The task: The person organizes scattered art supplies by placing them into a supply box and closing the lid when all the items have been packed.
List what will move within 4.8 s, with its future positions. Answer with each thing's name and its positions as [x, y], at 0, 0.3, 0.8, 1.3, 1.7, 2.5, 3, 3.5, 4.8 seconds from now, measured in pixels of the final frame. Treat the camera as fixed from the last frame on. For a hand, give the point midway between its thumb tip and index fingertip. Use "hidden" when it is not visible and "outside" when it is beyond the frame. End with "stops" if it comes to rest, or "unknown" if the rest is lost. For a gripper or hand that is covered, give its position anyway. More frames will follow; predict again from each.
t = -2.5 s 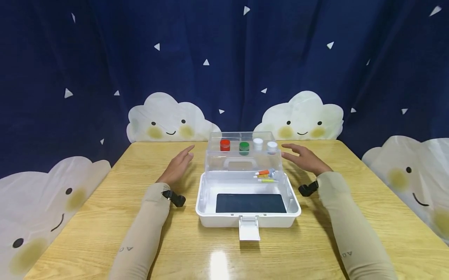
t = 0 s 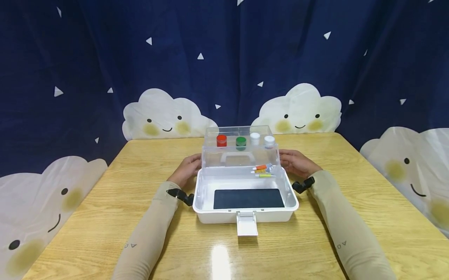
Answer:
white plastic supply box with clear lid: [244, 179] [244, 179] [243, 178] [244, 175] [243, 170] [242, 164] [242, 163] [243, 164] [243, 166]
left hand: [207, 156] [206, 156] [206, 151] [205, 146] [203, 143] [200, 140] [200, 137] [197, 133] [205, 139]
right hand: [277, 154] [277, 153] [278, 148] [279, 144] [281, 139] [281, 136] [282, 136] [288, 128] [281, 135]

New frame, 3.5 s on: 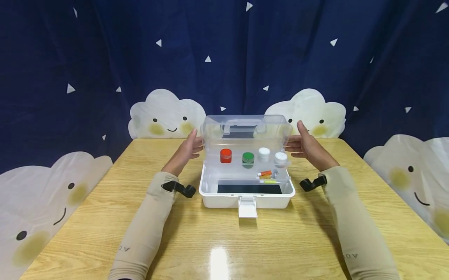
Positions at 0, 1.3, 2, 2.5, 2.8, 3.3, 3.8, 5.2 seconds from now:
left hand: [203, 133] [210, 140] [211, 139] [211, 140] [211, 139] [211, 143] [212, 145] [213, 147]
right hand: [292, 132] [286, 138] [284, 138] [283, 139] [282, 141] [281, 143] [280, 145] [280, 148]

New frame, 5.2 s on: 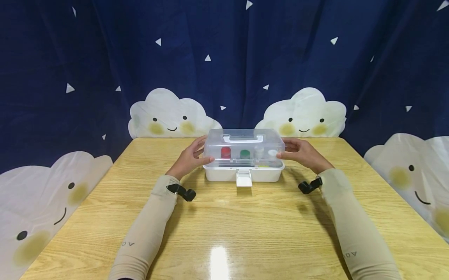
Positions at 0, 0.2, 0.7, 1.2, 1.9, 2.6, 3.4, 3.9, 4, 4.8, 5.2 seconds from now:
right hand: [280, 147] [281, 147] [279, 148] [278, 150] [279, 151] [279, 151] [278, 146] [271, 147] [270, 148] [256, 159] [255, 162]

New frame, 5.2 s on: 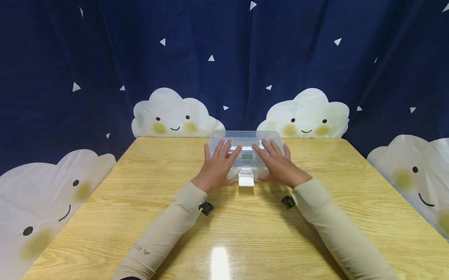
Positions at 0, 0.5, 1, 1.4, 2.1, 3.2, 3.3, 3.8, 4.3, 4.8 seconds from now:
left hand: [240, 163] [240, 164] [239, 162] [240, 160] [241, 161] [241, 160] [241, 160] [245, 158] [245, 155] unknown

